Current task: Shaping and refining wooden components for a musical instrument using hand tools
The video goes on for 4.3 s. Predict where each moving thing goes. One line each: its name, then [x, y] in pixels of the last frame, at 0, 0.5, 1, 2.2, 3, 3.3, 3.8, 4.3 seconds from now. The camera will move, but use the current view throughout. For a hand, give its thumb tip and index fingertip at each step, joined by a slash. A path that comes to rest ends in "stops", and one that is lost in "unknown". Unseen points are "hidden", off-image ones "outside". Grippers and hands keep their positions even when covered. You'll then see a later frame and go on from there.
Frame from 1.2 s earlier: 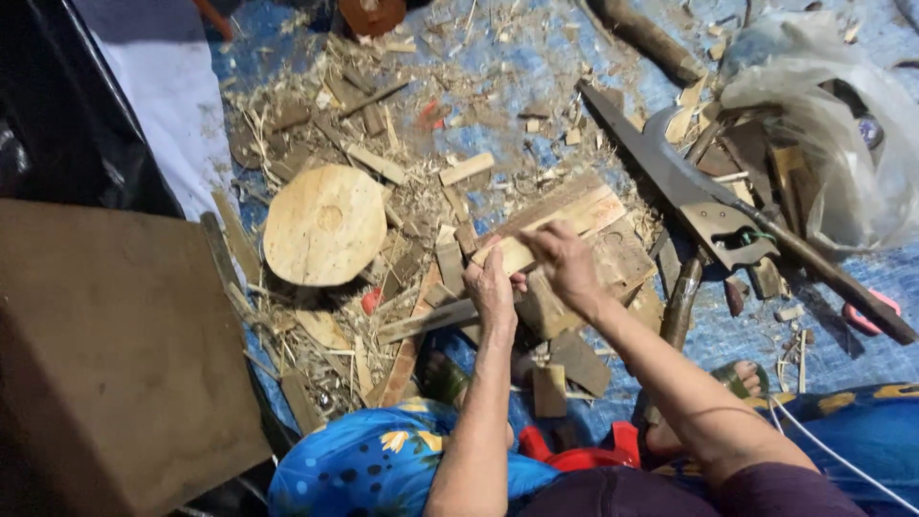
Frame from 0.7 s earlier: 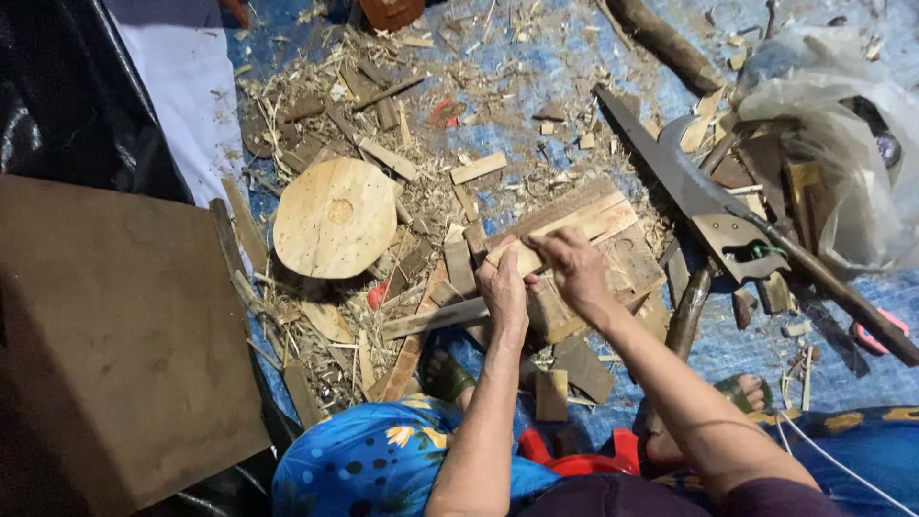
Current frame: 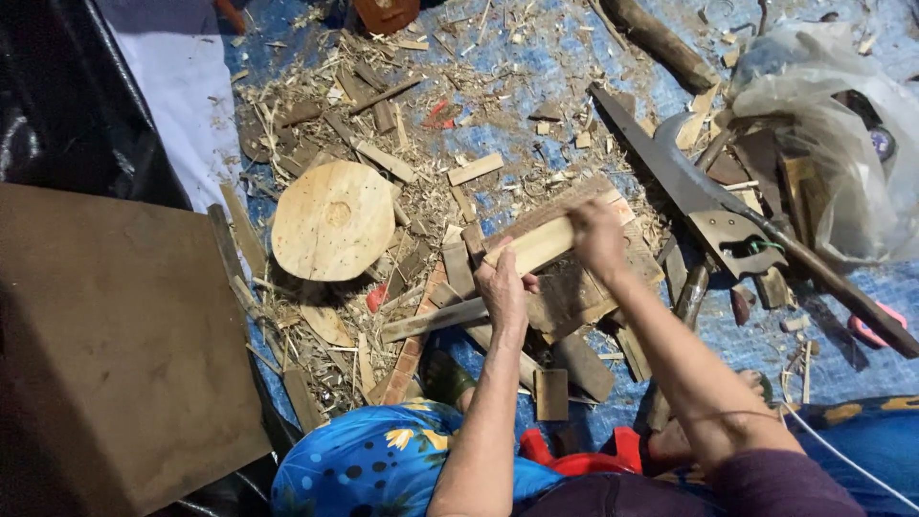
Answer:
pale flat wooden slat: [549, 240] [550, 235] [547, 232] [643, 171] [557, 229] [546, 235] [554, 229] [593, 181]
small brown piece of sandpaper: [586, 220] [636, 226] [536, 248] [644, 176] [569, 232] [593, 216] [604, 222] [631, 203]
left hand: [508, 248]/[505, 237] [509, 240]/[505, 234] [502, 244]/[501, 232] [580, 245]/[568, 212] [523, 238]/[498, 229] [508, 240]/[487, 244] [511, 239]/[492, 233] [609, 264]/[621, 256]
right hand: [572, 216]/[564, 213] [635, 230]/[634, 221] [523, 242]/[516, 230] [649, 168]/[645, 170] [555, 228]/[554, 215] [577, 214]/[572, 210] [598, 222]/[599, 220] [648, 178]/[641, 177]

